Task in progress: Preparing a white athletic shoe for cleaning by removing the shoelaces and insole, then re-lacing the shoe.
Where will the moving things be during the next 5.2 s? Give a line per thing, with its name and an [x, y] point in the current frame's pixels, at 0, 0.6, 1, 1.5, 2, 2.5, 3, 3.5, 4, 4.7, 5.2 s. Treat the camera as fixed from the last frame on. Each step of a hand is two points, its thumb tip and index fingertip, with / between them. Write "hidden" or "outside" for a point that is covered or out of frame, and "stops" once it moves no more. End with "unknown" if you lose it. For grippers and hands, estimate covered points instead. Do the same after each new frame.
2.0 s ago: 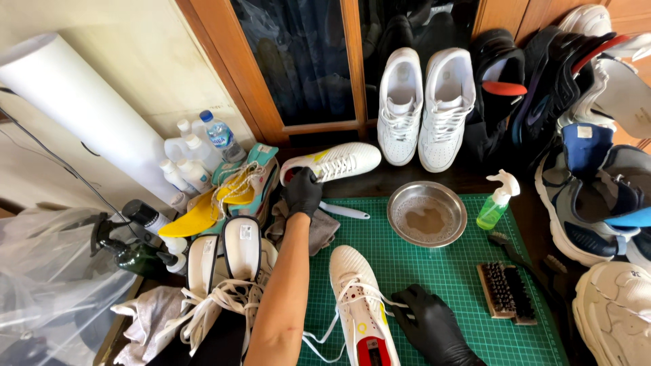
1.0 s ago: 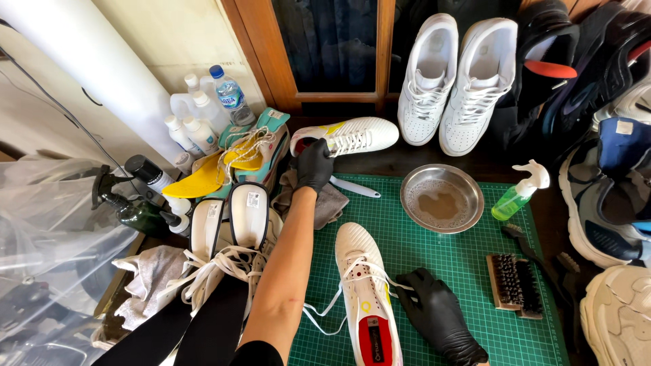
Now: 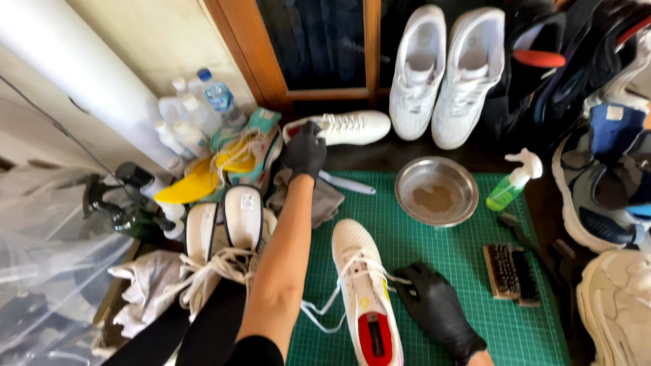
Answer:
white shoelace: [356, 270] [366, 268] [370, 271] [360, 266] [364, 268] [353, 270] [348, 265] [348, 259] [345, 254] [336, 252] [341, 256]
left hand: [320, 139]/[319, 133] [339, 273]/[332, 274] [324, 279]/[321, 286] [321, 309]/[316, 311] [334, 321]/[331, 295] [313, 313]/[311, 284] [287, 314]/[297, 301] [280, 362]/[275, 346] [278, 364]/[274, 347] outside [327, 291]/[324, 288]
right hand: [398, 286]/[395, 277] [399, 291]/[394, 279] [435, 286]/[432, 273] [427, 308]/[424, 290] [414, 328]/[414, 303] [381, 318]/[383, 283] [364, 239]/[357, 235] [357, 222]/[346, 220] [355, 217]/[347, 214] [335, 209]/[327, 207] [346, 267]/[341, 259]

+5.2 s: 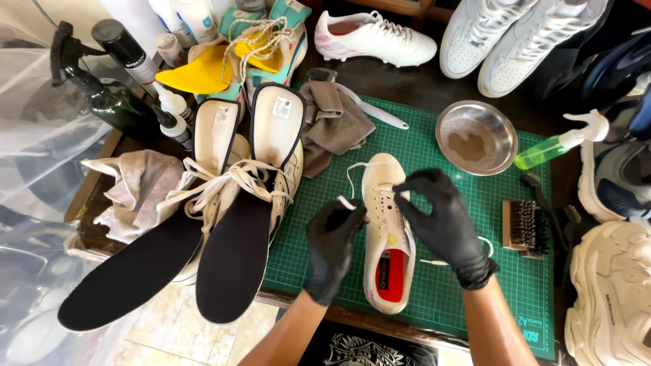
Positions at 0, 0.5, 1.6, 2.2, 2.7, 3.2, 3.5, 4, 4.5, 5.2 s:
white soccer cleat: [388, 234] [383, 235] [383, 235] [385, 235] [380, 232] [394, 233] [399, 235] [409, 236] stops
white shoelace: [374, 184] [372, 190] [360, 191] [363, 190] [408, 211] [416, 223] [421, 229] [435, 241] [457, 237] [520, 219]
left hand: [368, 216]/[363, 213] [368, 196]/[362, 201] [371, 196]/[369, 203] [387, 202]/[372, 193] [367, 206]/[362, 197] [385, 204]/[378, 191] [392, 204]/[389, 189] [429, 216]/[432, 204] [433, 214]/[450, 196] [542, 229]/[523, 230]
right hand: [397, 195]/[394, 185] [385, 209]/[385, 206] [380, 207]/[378, 197] [385, 203]/[384, 199] [609, 278]/[618, 267] unknown

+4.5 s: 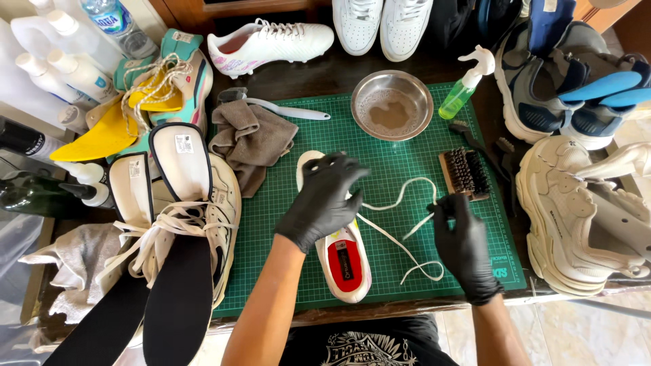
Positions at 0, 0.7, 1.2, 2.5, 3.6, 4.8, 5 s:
white shoelace: [395, 207] [424, 176] [404, 139] [351, 190] [344, 182] [340, 177] [311, 187]
left hand: [358, 196]/[369, 174] [431, 183]/[423, 188] [402, 136]/[392, 146] [337, 176]/[330, 169] [333, 200]/[330, 196] [315, 197]/[312, 199] [261, 191]/[264, 185]
right hand: [437, 209]/[438, 207] [498, 211]/[507, 202] [481, 222]/[495, 227] [346, 193]/[352, 188] [332, 188]/[341, 187] [330, 198]/[335, 186] [337, 199]/[337, 189]

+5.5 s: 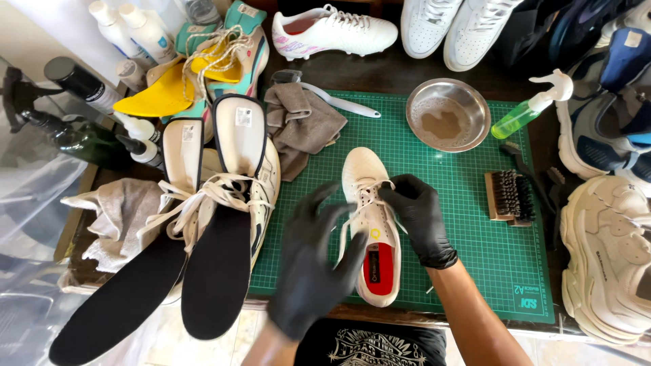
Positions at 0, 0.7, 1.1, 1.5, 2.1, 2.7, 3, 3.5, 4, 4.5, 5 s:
white shoelace: [367, 195] [377, 196] [377, 193] [351, 198] [359, 197] [369, 196] [351, 194] [362, 179] [361, 173] [352, 184] [354, 184]
left hand: [355, 232]/[353, 208] [366, 209]/[358, 206] [357, 203]/[354, 207] [316, 206]/[325, 200] [359, 210]/[339, 198] [328, 220]/[331, 197] [315, 216]/[321, 195] [313, 237]/[314, 225] [310, 256]/[312, 245] [341, 220]/[340, 218] [355, 192]/[348, 195]
right hand: [375, 193]/[383, 189] [387, 187]/[390, 180] [384, 193]/[389, 186] [372, 208]/[378, 200] [385, 197]/[388, 211] [393, 200]/[399, 175] [361, 192]/[357, 187] [390, 149]/[388, 153] [387, 137]/[384, 137] [376, 180]/[375, 169] [375, 207]/[376, 198]

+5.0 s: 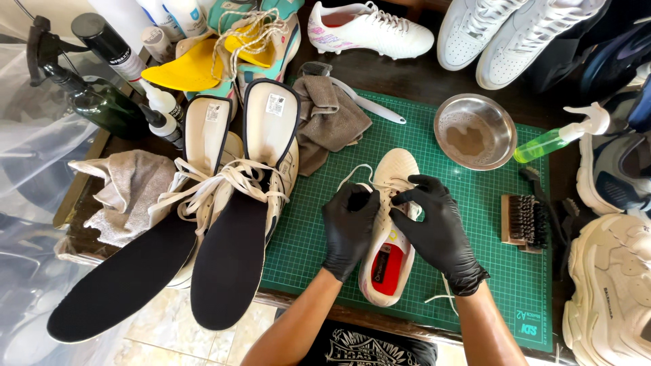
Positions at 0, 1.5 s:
white shoelace: [378, 187] [364, 191]
left hand: [378, 195]/[372, 197] [389, 209]/[373, 201]
right hand: [395, 212]/[397, 204] [384, 214]/[382, 204]

